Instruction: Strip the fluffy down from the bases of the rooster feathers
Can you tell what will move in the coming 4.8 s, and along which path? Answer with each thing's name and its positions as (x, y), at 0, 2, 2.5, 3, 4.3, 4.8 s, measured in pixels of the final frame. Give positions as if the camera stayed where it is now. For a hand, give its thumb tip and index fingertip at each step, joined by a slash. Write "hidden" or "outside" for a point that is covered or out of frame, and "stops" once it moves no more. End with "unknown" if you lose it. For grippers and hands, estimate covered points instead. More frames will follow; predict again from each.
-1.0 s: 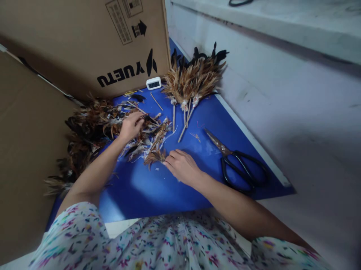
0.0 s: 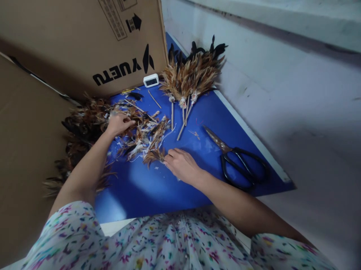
clump of tan downy feathers: hidden (115, 102) (118, 106) hidden (148, 140) (150, 141)
left hand: (131, 122)/(129, 122) (118, 107)/(116, 106) (124, 106)/(120, 110) unknown
right hand: (165, 161)/(167, 163) (166, 161)/(167, 162) (165, 161)/(167, 162) (164, 159)/(166, 162) (153, 146)/(153, 151) (151, 150)/(155, 151)

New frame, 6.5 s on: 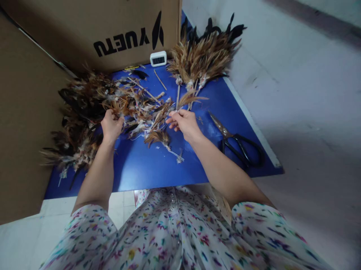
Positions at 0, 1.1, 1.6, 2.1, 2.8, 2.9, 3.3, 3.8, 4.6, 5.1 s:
brown feather with white down: hidden hidden (150, 106) (149, 107) (150, 116) (151, 117) (142, 119) (144, 122) (154, 121) (155, 124)
left hand: (125, 118)/(119, 113) (149, 115)/(145, 112) (152, 112)/(149, 113) (152, 112)/(146, 115) (152, 120)/(150, 122) (151, 120)/(150, 122) (144, 122)/(144, 123) (144, 125)/(141, 116) (145, 123)/(147, 118) (150, 126)/(151, 127)
right hand: (170, 113)/(170, 117) (149, 138)/(152, 139) (150, 138)/(151, 138) (158, 126)/(157, 128) (157, 126)/(159, 127) (159, 125)/(159, 127) (168, 119)/(167, 121) (178, 119)/(173, 112) (163, 121)/(164, 124) (160, 125)/(162, 128)

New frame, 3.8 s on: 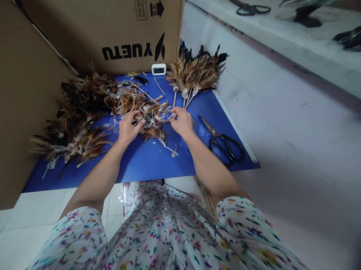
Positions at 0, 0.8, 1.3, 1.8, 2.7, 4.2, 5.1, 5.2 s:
brown feather with white down: (143, 119) (153, 118) (154, 121) (153, 115) (158, 117) (160, 119) stops
left hand: (144, 121)/(141, 113) (145, 119)/(147, 115) (149, 122)/(149, 124) (150, 120)/(148, 125) (154, 125)/(154, 129) (156, 128)/(154, 129) (155, 126)/(154, 127) (155, 125)/(153, 126)
right hand: (174, 119)/(170, 112) (162, 119)/(162, 121) (158, 121)/(160, 124) (153, 122)/(156, 122) (154, 125)/(157, 124) (155, 125)/(157, 126) (157, 127)/(158, 124) (157, 126)/(157, 123)

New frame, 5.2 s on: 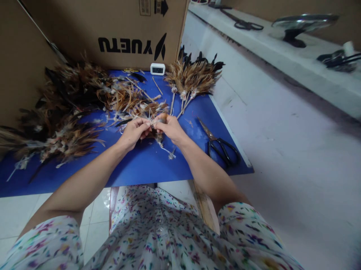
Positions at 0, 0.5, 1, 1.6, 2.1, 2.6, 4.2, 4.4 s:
brown feather tuft on a string: (157, 137) (157, 137) (157, 137) (157, 137) (157, 137) (157, 137) (173, 116) (176, 115)
brown feather with white down: (159, 119) (158, 115) (154, 115) (154, 115) (156, 115) (151, 111) (121, 94) (125, 95)
left hand: (152, 125)/(150, 126) (153, 126)/(151, 126) (152, 128)/(151, 130) (152, 125)/(150, 128) (149, 123)/(149, 126) (150, 120)/(147, 122) (124, 104)/(121, 109) (127, 105)/(124, 111)
right hand: (154, 126)/(154, 123) (155, 124)/(156, 124) (153, 126)/(157, 127) (153, 124)/(156, 125) (153, 121)/(156, 123) (155, 121)/(156, 123) (174, 117)/(174, 112) unknown

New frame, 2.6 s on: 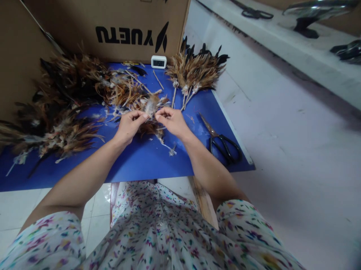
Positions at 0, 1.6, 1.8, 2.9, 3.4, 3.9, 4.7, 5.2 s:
brown feather tuft on a string: (156, 131) (174, 111) (177, 111) (187, 108) (186, 113) stops
brown feather with white down: (151, 106) (120, 88) (124, 89) (129, 92) (133, 94) (133, 95) (154, 108) (154, 110)
left hand: (150, 115)/(148, 118) (123, 98)/(120, 104) (127, 99)/(123, 105) (133, 103)/(130, 108) (136, 105)/(133, 109) (136, 105)/(134, 110) (152, 117)/(148, 120) (152, 118)/(147, 121)
right hand: (156, 117)/(156, 119) (176, 112)/(175, 107) unknown

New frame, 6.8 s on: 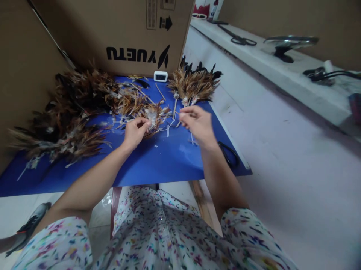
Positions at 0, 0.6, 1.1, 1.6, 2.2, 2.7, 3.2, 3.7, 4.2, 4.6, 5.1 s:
brown feather with white down: (153, 116) (153, 111) (155, 112) (136, 101) (137, 101) (137, 101) (150, 110) (138, 103) (123, 102) (123, 101) (140, 102)
brown feather with dark gray down: hidden hidden hidden hidden (156, 116) (157, 118) (153, 123) (156, 116) hidden hidden hidden
left hand: (151, 122)/(150, 125) (154, 120)/(150, 125) (154, 122)/(149, 126) (141, 112)/(139, 116) (142, 112)/(139, 116) (141, 112)/(138, 116) (150, 118)/(145, 120) (140, 111)/(137, 116) (117, 111)/(118, 112) (117, 109)/(117, 109) (139, 112)/(137, 117)
right hand: (181, 112)/(183, 111) (148, 118)/(157, 124) (151, 118)/(154, 124) (153, 125)/(150, 126) (165, 112)/(165, 112) (170, 108)/(172, 110) (158, 119)/(162, 116) (162, 116)/(161, 116) (158, 130)/(153, 130) (158, 124)/(155, 127) (160, 121)/(161, 117)

